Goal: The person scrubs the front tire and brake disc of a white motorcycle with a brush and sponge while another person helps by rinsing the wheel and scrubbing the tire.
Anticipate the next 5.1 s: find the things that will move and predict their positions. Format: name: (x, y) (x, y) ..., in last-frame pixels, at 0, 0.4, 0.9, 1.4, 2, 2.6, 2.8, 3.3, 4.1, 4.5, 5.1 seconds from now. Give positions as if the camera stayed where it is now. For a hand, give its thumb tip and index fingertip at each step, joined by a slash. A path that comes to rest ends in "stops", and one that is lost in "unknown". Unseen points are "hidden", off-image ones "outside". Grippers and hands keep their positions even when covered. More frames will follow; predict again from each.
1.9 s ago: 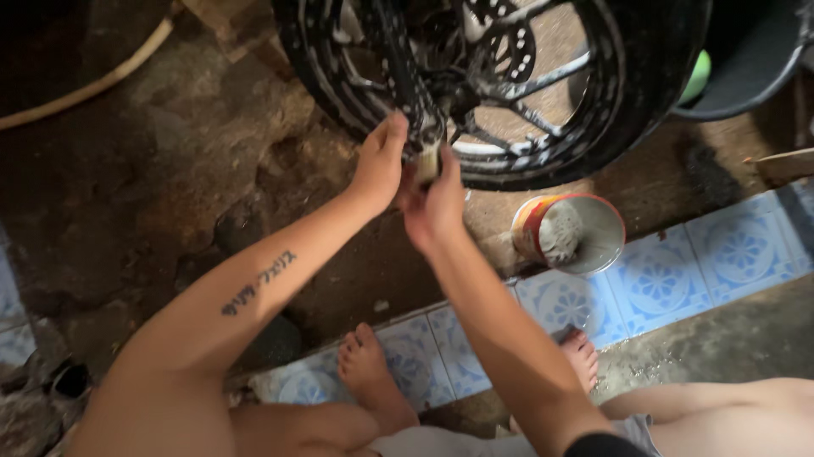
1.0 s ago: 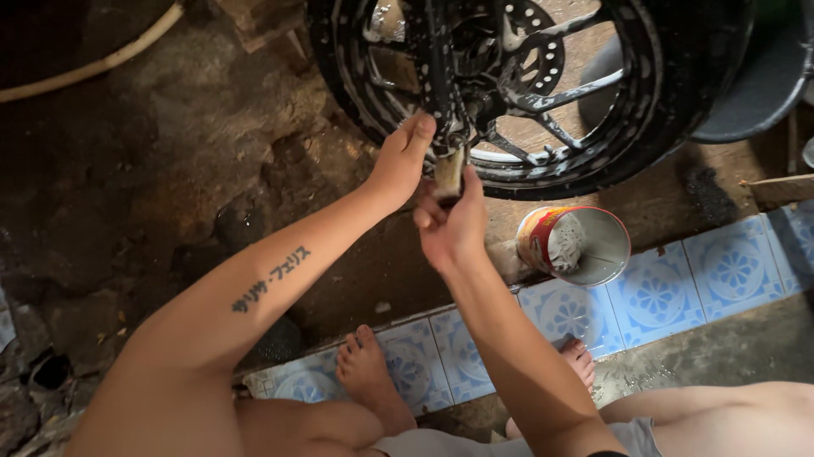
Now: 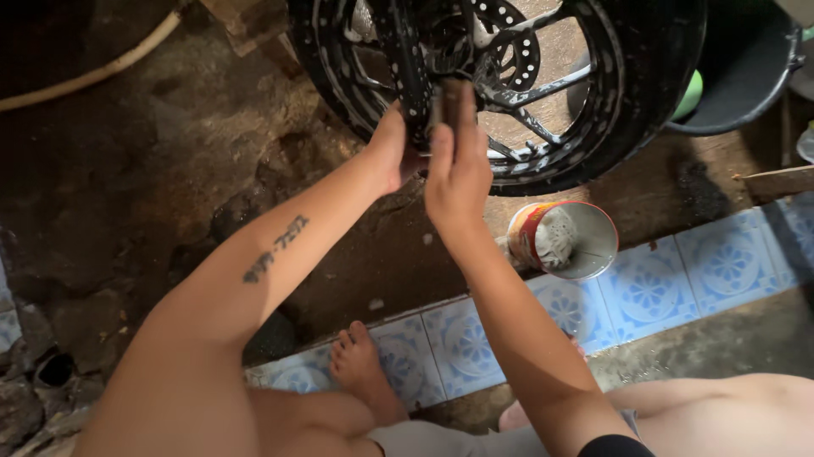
wooden scrub brush: (449, 108) (434, 74) outside outside outside outside outside (489, 83) (601, 138) (483, 247) (514, 249)
black motorcycle front wheel: (481, 61) (481, 61) (481, 61) (481, 61) (481, 61) (481, 61) (481, 61) (459, 21) (508, 39) (484, 67) (401, 70)
left hand: (412, 95)/(439, 105) (418, 66)/(420, 64) outside outside outside outside outside outside (446, 116)/(351, 49) (462, 237)/(428, 224) (346, 262)/(287, 208)
right hand: (445, 131)/(474, 89) (430, 105)/(466, 42) outside outside outside (436, 11)/outside outside (521, 100)/(468, 68) (629, 147)/(621, 110) (504, 262)/(487, 217) (522, 261)/(519, 244)

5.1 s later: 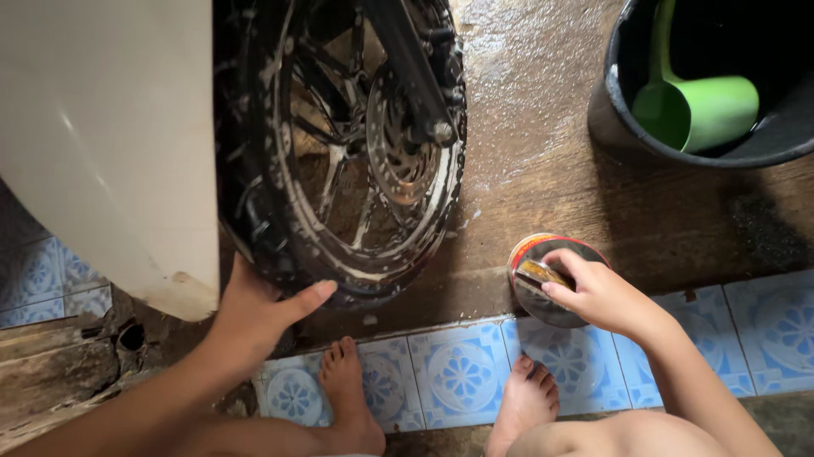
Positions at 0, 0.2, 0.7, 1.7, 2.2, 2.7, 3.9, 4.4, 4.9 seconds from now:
wooden scrub brush: (542, 275) hidden hidden (405, 22) (464, 116) (454, 76) (465, 47) (461, 35) (464, 19)
black motorcycle front wheel: (350, 133) (345, 131) (363, 119) stops
left hand: (325, 287)/(289, 232) (305, 280)/(271, 237) (339, 328)/(309, 328) (362, 224)/(352, 195) (377, 214)/(350, 195) (374, 196)/(353, 181) (376, 222)/(356, 195) (430, 61)/(402, 21) (385, 41)/(405, 20)
right hand: (546, 291)/(551, 270) (554, 289)/(557, 273) (555, 271)/(556, 255) (421, 65)/outside (466, 137)/(456, 72) (452, 108)/(463, 36) (469, 15)/(464, 65) outside/(462, 44) (453, 9)/(450, 24)

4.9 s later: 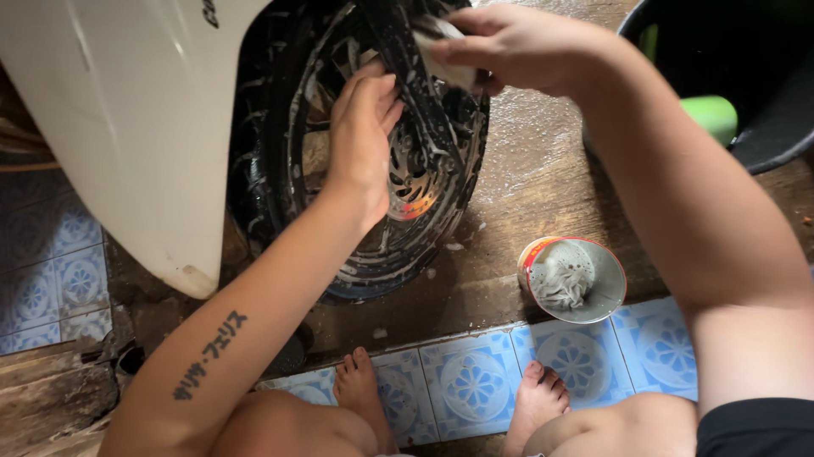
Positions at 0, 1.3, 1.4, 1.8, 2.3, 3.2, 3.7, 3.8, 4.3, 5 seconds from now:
wooden scrub brush: (448, 55) (417, 35) (415, 38) (406, 47) (394, 60) (421, 76) (415, 170) (414, 176) (398, 169) (445, 229)
left hand: (377, 78)/(396, 57) (323, 23)/outside (308, 22)/outside (397, 181)/(374, 113) (416, 228)/(415, 162) (413, 252)/(414, 195) (401, 284)/(399, 258) (384, 276)/(385, 251) (324, 267)/(233, 216) (339, 267)/(309, 232)
right hand: (437, 47)/(436, 58) (427, 67)/(433, 18) unknown

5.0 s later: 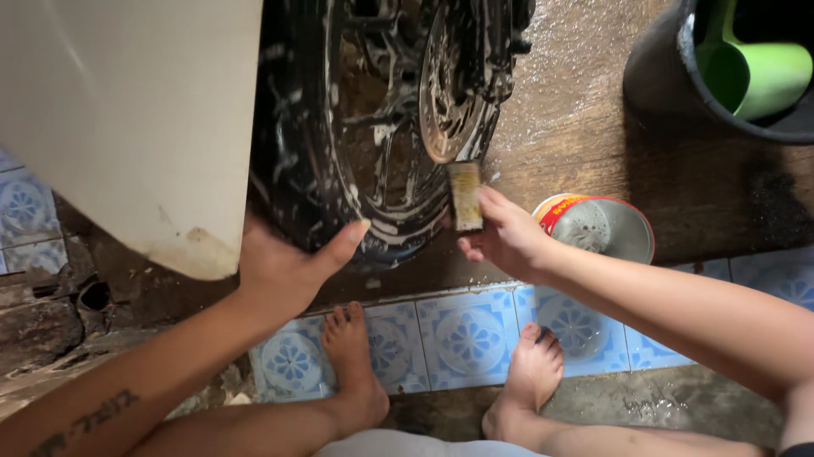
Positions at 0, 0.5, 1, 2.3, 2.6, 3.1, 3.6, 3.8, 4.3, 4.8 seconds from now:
wooden scrub brush: (466, 196) (443, 192) (433, 179) (447, 183) (445, 190) (453, 193) (466, 182) (456, 189) (450, 197) (469, 173)
black motorcycle front wheel: (388, 95) (401, 101) (409, 93) (408, 91) (405, 84) (403, 95) (394, 103) (391, 92) (384, 88) (383, 84)
left hand: (357, 235)/(320, 190) (342, 211)/(307, 168) (341, 191)/(331, 153) (347, 229)/(327, 175) (340, 224)/(328, 183) (343, 246)/(289, 181) (318, 226)/(247, 162) (333, 252)/(240, 173) (324, 240)/(236, 170) (323, 248)/(232, 170)
right hand: (484, 189)/(464, 193) (457, 191)/(435, 170) (454, 178)/(425, 170) (460, 175)/(445, 165) (456, 183)/(444, 175) (459, 184)/(450, 175) (467, 174)/(461, 168) (462, 179)/(454, 174) (460, 183)/(449, 177) (466, 169)/(462, 161)

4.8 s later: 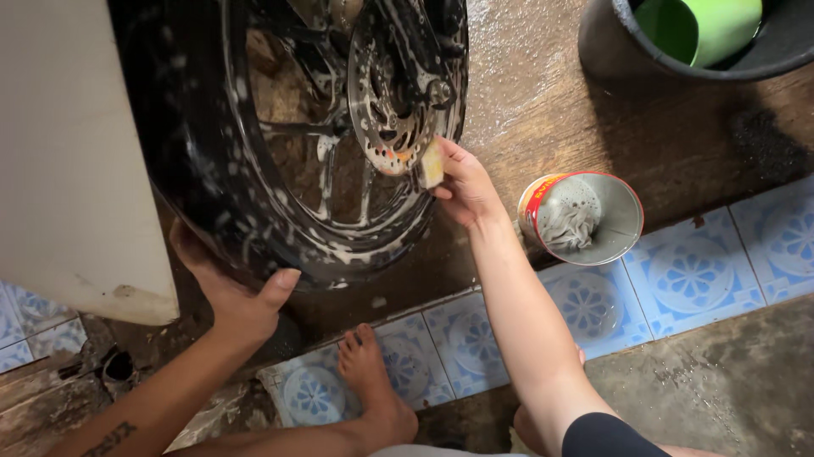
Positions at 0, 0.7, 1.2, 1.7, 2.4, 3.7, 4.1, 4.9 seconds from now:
wooden scrub brush: (431, 165) (416, 188) (424, 176) (421, 183) (428, 175) (409, 188) (415, 191) (406, 197)
black motorcycle front wheel: (309, 102) (310, 100) (302, 102) (312, 104) (309, 91) (287, 91) stops
left hand: (292, 273)/(189, 218) (314, 281)/(212, 215) (273, 270)/(161, 215) (306, 269)/(187, 216) (297, 269)/(178, 214) (292, 278)/(165, 228) (289, 275)/(155, 230) (308, 277)/(172, 228)
right hand: (428, 162)/(421, 155) (426, 173)/(415, 168) (429, 163)/(419, 161) (426, 168)/(417, 166) (433, 163)/(420, 157) (414, 174)/(404, 172) (417, 171)/(407, 176) (413, 178)/(410, 180)

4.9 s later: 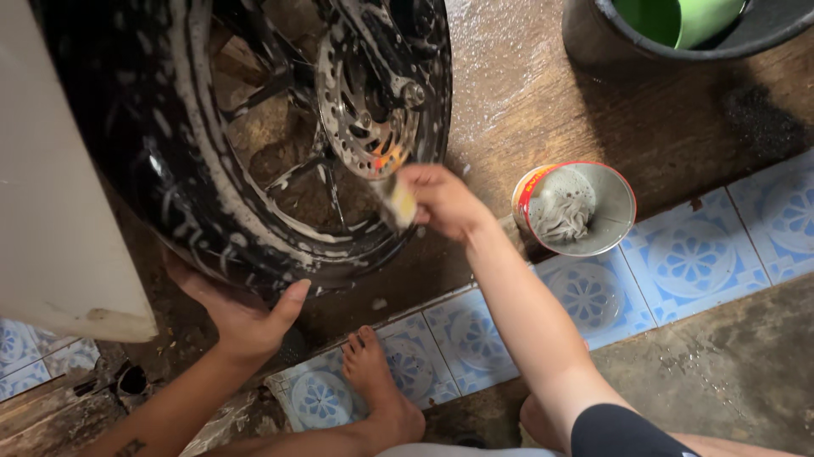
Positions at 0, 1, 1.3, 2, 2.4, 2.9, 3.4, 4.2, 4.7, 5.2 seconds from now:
wooden scrub brush: (399, 202) (410, 191) (411, 192) (412, 178) (398, 185) (398, 182) (421, 162) (417, 177) (403, 185) (424, 164)
black motorcycle front wheel: (270, 104) (284, 106) (287, 110) (276, 104) (266, 105) (269, 112) (278, 116) (290, 113) (288, 107) (305, 105)
left hand: (302, 287)/(166, 246) (286, 279)/(152, 237) (286, 281)/(149, 238) (271, 276)/(143, 235) (260, 265)/(136, 229) (253, 263)/(139, 229) (278, 280)/(157, 251) (314, 302)/(233, 238) (288, 289)/(188, 235) (288, 282)/(192, 229)
right hand: (405, 184)/(402, 186) (413, 172)/(405, 172) (414, 175)/(407, 174) (418, 161)/(404, 155) (408, 188)/(398, 160) (383, 197)/(392, 176) (402, 186)/(405, 160) (390, 195)/(409, 177) (380, 199)/(396, 178) (397, 181)/(409, 154)

